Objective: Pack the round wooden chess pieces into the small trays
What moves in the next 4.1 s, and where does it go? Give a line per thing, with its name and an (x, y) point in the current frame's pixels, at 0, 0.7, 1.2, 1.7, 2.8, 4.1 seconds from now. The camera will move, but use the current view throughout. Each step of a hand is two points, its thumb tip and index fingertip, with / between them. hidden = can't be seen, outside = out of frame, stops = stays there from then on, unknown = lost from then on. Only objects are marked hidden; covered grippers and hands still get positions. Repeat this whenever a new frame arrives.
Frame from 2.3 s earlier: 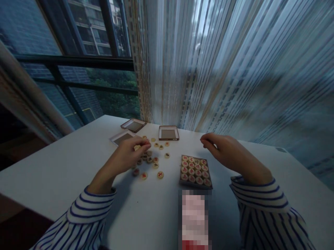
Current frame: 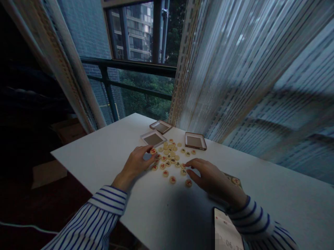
round wooden chess piece with red character: (153, 151) (189, 180) (209, 185) (220, 171) (228, 168) (232, 178)
left hand: (154, 155)/(155, 149) (197, 192)/(191, 177) (210, 190)/(212, 182) (219, 170)/(215, 165) (225, 168)/(223, 165) (216, 169)/(212, 166)
right hand: (189, 171)/(184, 167) (200, 183)/(195, 181) (219, 188)/(214, 182) (228, 179)/(223, 171) (231, 174)/(228, 166) (234, 179)/(229, 177)

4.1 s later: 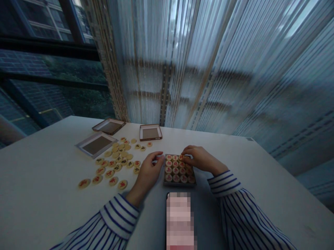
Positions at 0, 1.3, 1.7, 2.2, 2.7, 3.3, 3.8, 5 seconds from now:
left hand: (163, 156)/(163, 153) (164, 157)/(163, 154) (165, 157)/(163, 155) (165, 158)/(164, 155) (164, 158)/(168, 156) stops

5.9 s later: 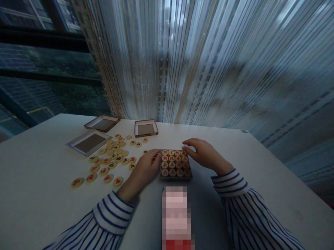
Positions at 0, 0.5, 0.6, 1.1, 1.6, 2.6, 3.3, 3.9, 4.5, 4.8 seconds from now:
left hand: (160, 154)/(164, 152) (164, 177)/(166, 154) (163, 178)/(166, 155) (164, 175)/(166, 154) (164, 174)/(166, 155) (164, 174)/(165, 156) stops
right hand: (184, 148)/(182, 145) (192, 177)/(189, 161) (191, 179)/(187, 163) (190, 178)/(186, 164) (190, 177)/(187, 166) (190, 174)/(187, 169) (183, 175)/(181, 170) (183, 174)/(181, 170) (183, 174)/(181, 167) (183, 174)/(181, 167)

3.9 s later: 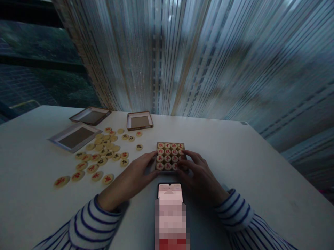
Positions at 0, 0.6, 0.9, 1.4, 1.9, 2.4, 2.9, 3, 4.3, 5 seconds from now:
left hand: (159, 170)/(161, 151) (160, 167)/(160, 151) (160, 168)/(160, 151) (160, 167)/(161, 151) (160, 171)/(162, 151) (160, 170)/(161, 151) (159, 169)/(158, 150) (157, 163)/(156, 151) (117, 127)/(121, 127) (125, 124)/(125, 127)
right hand: (179, 170)/(177, 165) (179, 170)/(177, 162) (179, 170)/(177, 162) (179, 170)/(177, 162) (185, 172)/(184, 155) (185, 172)/(184, 156) (186, 169)/(186, 154) (189, 163)/(189, 152) (162, 125)/(161, 130) (150, 122)/(152, 120)

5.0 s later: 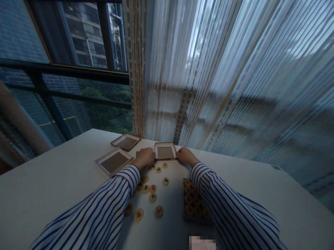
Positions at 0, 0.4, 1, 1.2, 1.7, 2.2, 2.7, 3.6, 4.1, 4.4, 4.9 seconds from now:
printed Chinese chess box lid: (165, 151) (166, 150) (169, 144) (175, 150) (198, 171) (199, 182) (197, 187) (196, 182) (197, 177) (198, 179) (201, 189)
left hand: (155, 153)/(152, 156) (157, 152)/(155, 154) (157, 147)/(160, 150) (161, 153)/(163, 154) (175, 178)/(173, 171) (173, 178)/(175, 172) (179, 183)/(176, 173) (187, 191)/(177, 180) (186, 191)/(177, 177) (181, 186)/(174, 175) (181, 185)/(174, 178)

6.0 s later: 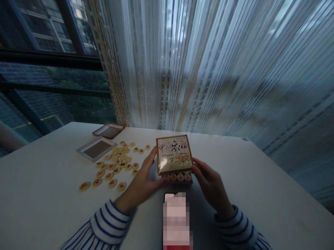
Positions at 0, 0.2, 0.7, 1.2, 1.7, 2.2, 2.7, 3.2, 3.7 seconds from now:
printed Chinese chess box lid: (174, 154) (175, 156) (178, 162) (178, 166) stops
left hand: (167, 178)/(156, 147) (166, 175)/(158, 148) (167, 180)/(165, 156) (168, 183)/(168, 160) (169, 182)/(169, 162) (168, 180)/(169, 162) (168, 182)/(169, 165) (167, 179)/(170, 166) (167, 174)/(168, 161)
right hand: (192, 168)/(189, 159) (193, 173)/(191, 159) (194, 180)/(193, 167) (193, 184)/(191, 172) (193, 183)/(191, 173) (192, 183)/(190, 172) (191, 184)/(189, 174) (189, 181)/(186, 172) (188, 179)/(190, 164)

